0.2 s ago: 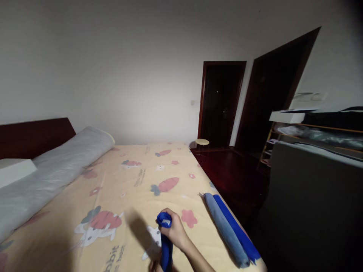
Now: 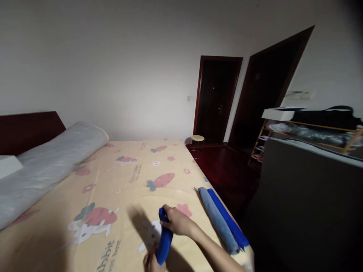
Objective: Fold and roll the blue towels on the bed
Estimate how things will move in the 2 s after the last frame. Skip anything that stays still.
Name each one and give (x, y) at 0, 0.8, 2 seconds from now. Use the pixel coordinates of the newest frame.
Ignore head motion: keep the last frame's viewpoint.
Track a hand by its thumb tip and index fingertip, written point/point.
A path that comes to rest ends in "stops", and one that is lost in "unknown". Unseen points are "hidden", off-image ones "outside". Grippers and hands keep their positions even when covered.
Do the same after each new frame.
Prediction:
rolled blue towel: (165, 237) (219, 189) (222, 206)
right hand: (163, 224)/(163, 217) (226, 197)/(228, 193) (222, 239)/(228, 215)

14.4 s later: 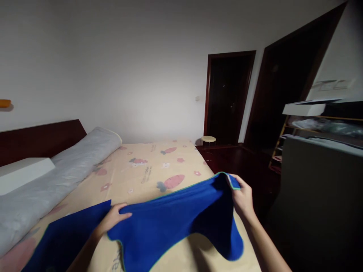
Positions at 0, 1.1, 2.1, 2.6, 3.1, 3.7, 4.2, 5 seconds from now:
blue towel with green trim: (173, 219) (172, 217) (170, 223) (171, 231) stops
right hand: (224, 179)/(223, 177) (227, 178)/(227, 179) (234, 241)/(234, 245) (241, 261)/(242, 262) (213, 233)/(209, 230) (207, 246)/(211, 233) (180, 238)/(179, 224) (175, 231)/(174, 219)

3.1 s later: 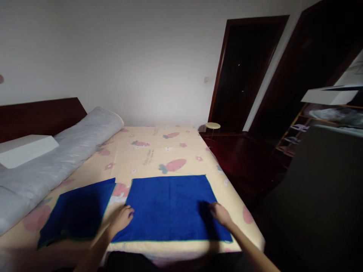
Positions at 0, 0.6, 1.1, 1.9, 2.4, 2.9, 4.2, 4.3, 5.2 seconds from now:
left hand: (136, 214)/(141, 209) (133, 223)/(128, 215) (158, 215)/(159, 203) (159, 210)/(161, 199) (139, 212)/(139, 203) (164, 203)/(165, 194) (137, 185)/(139, 181) (136, 184)/(140, 182) (133, 182)/(134, 178)
right hand: (212, 213)/(207, 211) (204, 222)/(209, 212) (180, 215)/(179, 204) (175, 209)/(174, 199) (203, 205)/(206, 197) (179, 201)/(177, 194) (201, 186)/(203, 180) stops

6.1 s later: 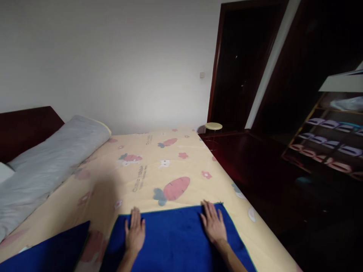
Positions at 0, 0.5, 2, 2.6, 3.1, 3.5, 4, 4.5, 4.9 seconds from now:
left hand: (143, 220)/(141, 208) (126, 239)/(125, 225) outside outside/(168, 268) outside outside outside outside outside
right hand: (199, 215)/(201, 203) (218, 225)/(222, 212) outside outside/(185, 268) outside outside outside outside outside

